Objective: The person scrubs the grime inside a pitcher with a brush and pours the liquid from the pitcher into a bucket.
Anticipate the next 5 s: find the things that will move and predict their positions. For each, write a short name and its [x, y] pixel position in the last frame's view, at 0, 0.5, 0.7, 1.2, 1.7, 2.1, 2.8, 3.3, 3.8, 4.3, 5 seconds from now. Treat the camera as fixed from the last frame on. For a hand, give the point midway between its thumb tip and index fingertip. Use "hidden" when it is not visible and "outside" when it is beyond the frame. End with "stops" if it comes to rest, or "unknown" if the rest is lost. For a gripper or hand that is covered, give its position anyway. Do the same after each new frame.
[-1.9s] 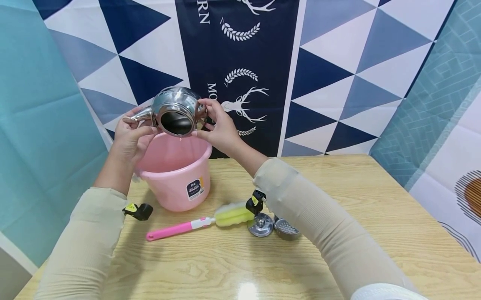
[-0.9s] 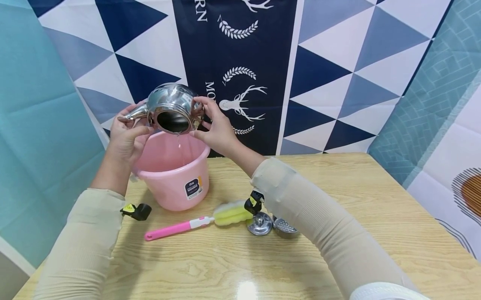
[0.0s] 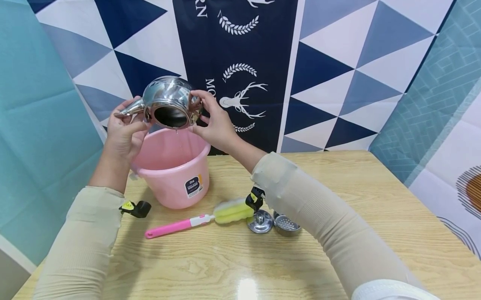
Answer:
stainless steel teapot: [170, 103] [169, 101] [169, 102] [167, 101] [167, 100] [167, 100] [165, 99] [163, 98] stops

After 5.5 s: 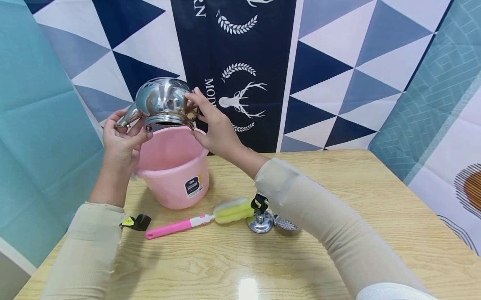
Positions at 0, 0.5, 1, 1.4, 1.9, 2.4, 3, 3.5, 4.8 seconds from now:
stainless steel teapot: [165, 103] [176, 109] [185, 115] [195, 120] [216, 132] [240, 147] [260, 163] [266, 175] hidden
left hand: [146, 122] [152, 117] [161, 117] [170, 120] [190, 127] [220, 142] [234, 158] [244, 173] unknown
right hand: [198, 113] [203, 114] [213, 113] [224, 112] [247, 122] [271, 135] [289, 152] [294, 164] unknown

